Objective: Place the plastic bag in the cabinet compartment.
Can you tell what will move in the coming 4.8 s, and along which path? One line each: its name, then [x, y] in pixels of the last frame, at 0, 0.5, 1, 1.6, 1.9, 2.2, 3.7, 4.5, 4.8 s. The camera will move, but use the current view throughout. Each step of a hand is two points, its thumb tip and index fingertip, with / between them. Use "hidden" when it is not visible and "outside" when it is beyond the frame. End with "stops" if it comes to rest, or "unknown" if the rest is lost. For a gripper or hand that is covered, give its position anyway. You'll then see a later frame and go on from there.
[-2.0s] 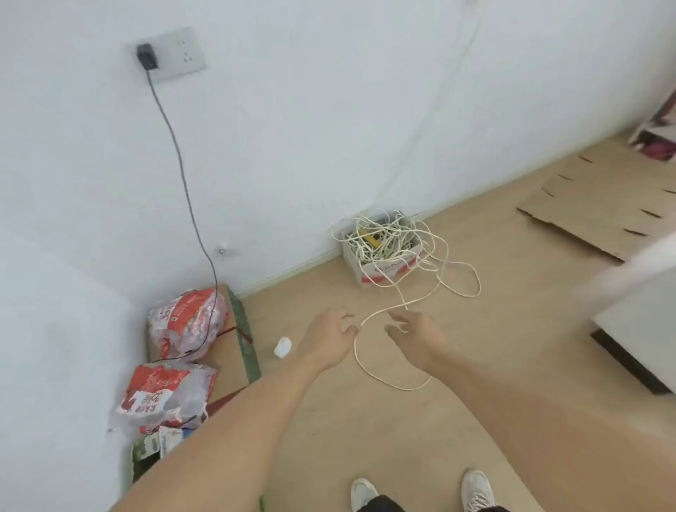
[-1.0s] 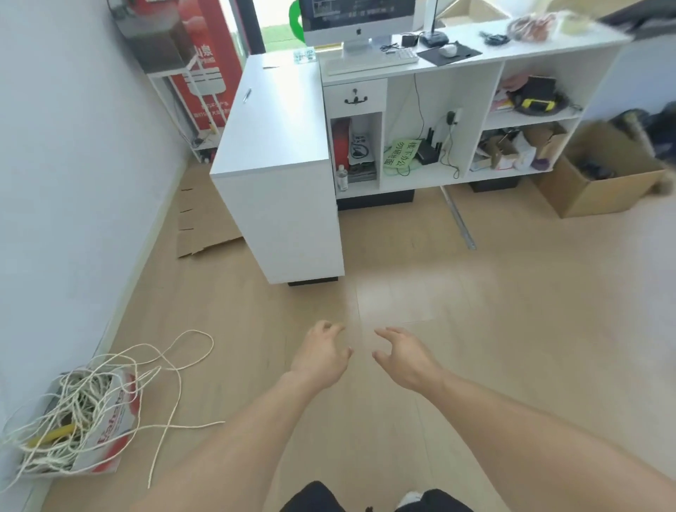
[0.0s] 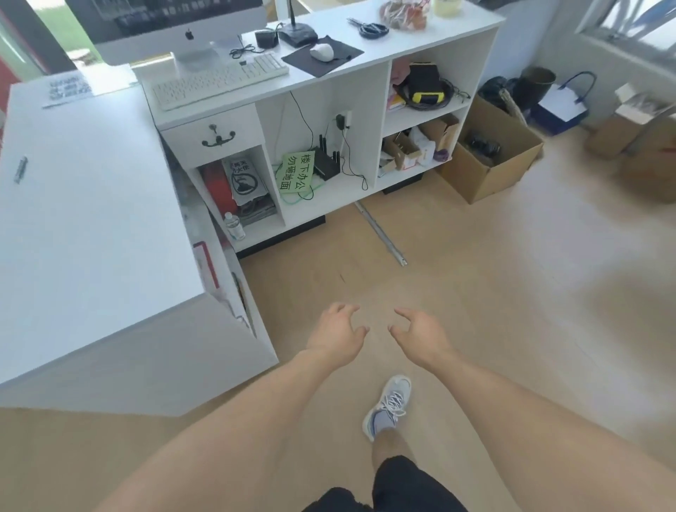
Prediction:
clear plastic bag with red print: [406, 13] [406, 13] [406, 13] [406, 13] [406, 13] [406, 13] outside [448, 25] [453, 49]
left hand: [364, 324]/[355, 305] [399, 188]/[391, 181] [405, 92]/[401, 89] [413, 25]/[404, 20] [414, 18]/[400, 6] [413, 15]/[393, 6] [416, 42]/[400, 32] [442, 65]/[422, 58] [444, 77]/[427, 68]
right hand: [391, 327]/[396, 311] [421, 194]/[421, 184] [425, 93]/[425, 88] [425, 15]/[421, 8] [416, 13]/outside [412, 12]/outside [418, 29]/[413, 21] [450, 64]/[445, 55] [452, 82]/[448, 75]

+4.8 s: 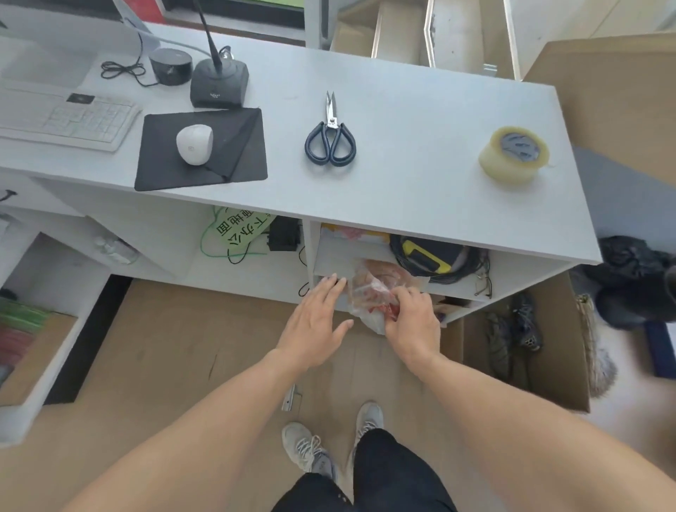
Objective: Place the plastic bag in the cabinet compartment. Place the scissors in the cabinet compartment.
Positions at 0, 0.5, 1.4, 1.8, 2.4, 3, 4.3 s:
clear plastic bag with red print: [380, 292] [370, 246] [361, 227] stops
blue-handled scissors: [331, 134] [331, 134] [331, 134] [331, 134] [327, 134] [346, 148] [436, 217]
blue-handled scissors: hidden hidden hidden hidden hidden [345, 140] [368, 184]
left hand: [352, 317]/[341, 275] [356, 286]/[346, 255] [348, 284]/[344, 251] [323, 268]/[311, 228] [319, 178]/[300, 151] [351, 172]/[334, 148] [395, 208]/[376, 172]
right hand: [389, 316]/[391, 298] [375, 270]/[380, 258] [357, 258]/[368, 230] [346, 267]/[348, 239] [323, 144]/[336, 132] [363, 159]/[370, 141] [437, 241]/[454, 227]

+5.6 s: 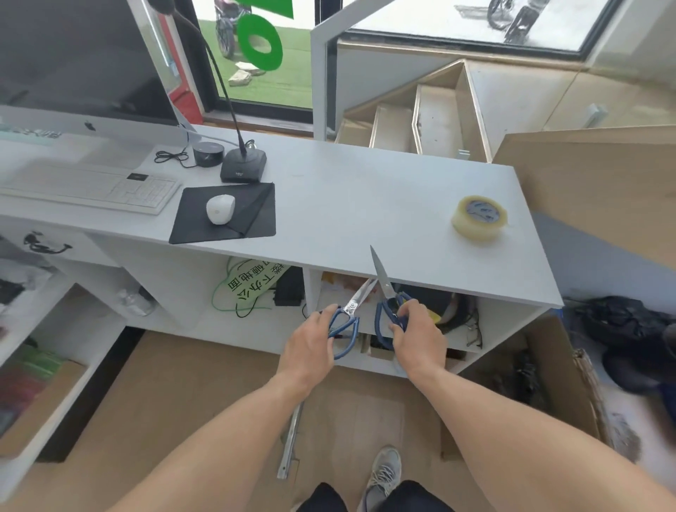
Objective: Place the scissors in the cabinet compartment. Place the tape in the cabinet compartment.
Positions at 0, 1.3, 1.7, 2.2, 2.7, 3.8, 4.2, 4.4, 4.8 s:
clear plastic bag with red print: [343, 282] [343, 282] [343, 282] [343, 282] [359, 270] [355, 283] stops
blue-handled scissors: [389, 299] [419, 292] [421, 277] [401, 279] [384, 289] stops
blue-handled scissors: [348, 318] [398, 293] [404, 285] [392, 283] [378, 287] [375, 293] stops
left hand: [329, 338]/[336, 305] [394, 313]/[393, 293] [398, 300]/[398, 283] [395, 299]/[386, 283] [371, 295]/[375, 278] [356, 323]/[365, 291] [373, 347]/[368, 309] [387, 325]/[385, 287] [429, 261]/[424, 229]
right hand: [392, 322]/[400, 316] [422, 305]/[428, 299] [422, 285]/[431, 281] [405, 287]/[410, 275] [383, 286]/[393, 278] [378, 309]/[384, 289] [389, 340]/[400, 316] [408, 308]/[415, 284] [461, 232]/[472, 213]

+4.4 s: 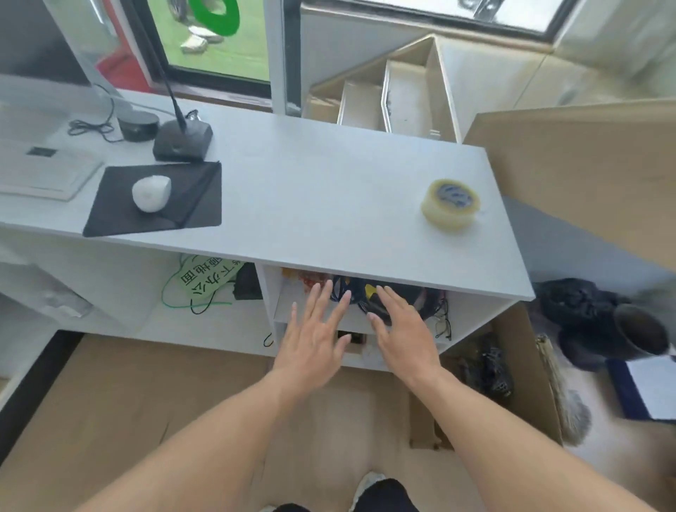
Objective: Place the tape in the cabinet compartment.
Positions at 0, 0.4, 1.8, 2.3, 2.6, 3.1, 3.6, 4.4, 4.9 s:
roll of clear yellowish tape: [451, 204] [451, 204] [407, 251] [346, 336] [378, 346] [397, 292] [395, 279] [392, 291] [392, 291]
left hand: [348, 331]/[345, 288] [395, 257]/[389, 220] [354, 317]/[339, 276] [298, 388]/[291, 342] [328, 386]/[325, 347] [360, 325]/[361, 298] [363, 320]/[357, 291] [321, 389]/[302, 354] outside
right hand: [371, 312]/[379, 283] [429, 223]/[441, 202] [397, 265]/[395, 254] [335, 370]/[337, 349] [366, 371]/[368, 354] [390, 308]/[391, 296] [388, 293]/[389, 282] [367, 376]/[363, 352] [185, 508]/[169, 474]

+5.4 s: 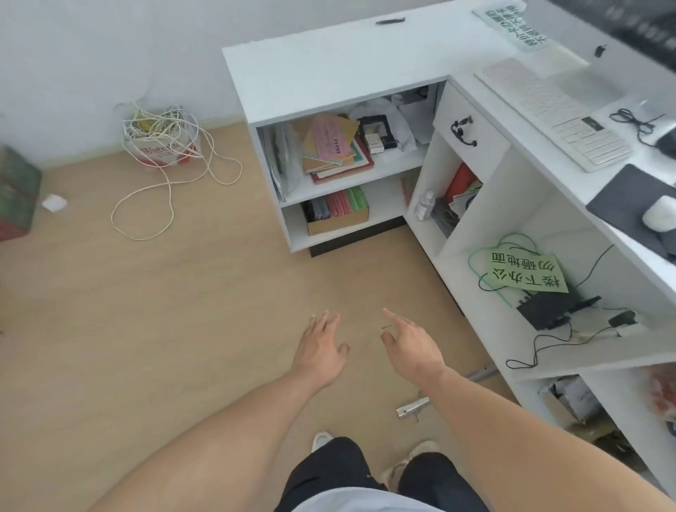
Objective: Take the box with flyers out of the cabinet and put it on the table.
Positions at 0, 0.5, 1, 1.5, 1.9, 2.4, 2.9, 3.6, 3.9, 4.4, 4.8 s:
cardboard box of flyers: [336, 210] [336, 210] [336, 210] [336, 210] [336, 210] [336, 205] [339, 209] [340, 211] [342, 215] [342, 218] [355, 230]
left hand: [345, 338]/[332, 311] [346, 260]/[346, 256] [354, 214]/[353, 210] [344, 218]/[340, 214] [340, 227]/[332, 216] [338, 234]/[331, 220] [344, 236]/[338, 228] [314, 233]/[304, 219] [318, 239]/[309, 227] [313, 230]/[312, 232] [320, 241]/[321, 242]
right hand: [384, 329]/[386, 307] [382, 257]/[381, 253] [383, 211]/[382, 216] [360, 213]/[360, 212] [352, 224]/[349, 213] [353, 218]/[346, 216] [357, 227]/[352, 227] [369, 212]/[370, 194] [374, 209]/[374, 201] [371, 205]/[371, 206] [391, 217]/[392, 221]

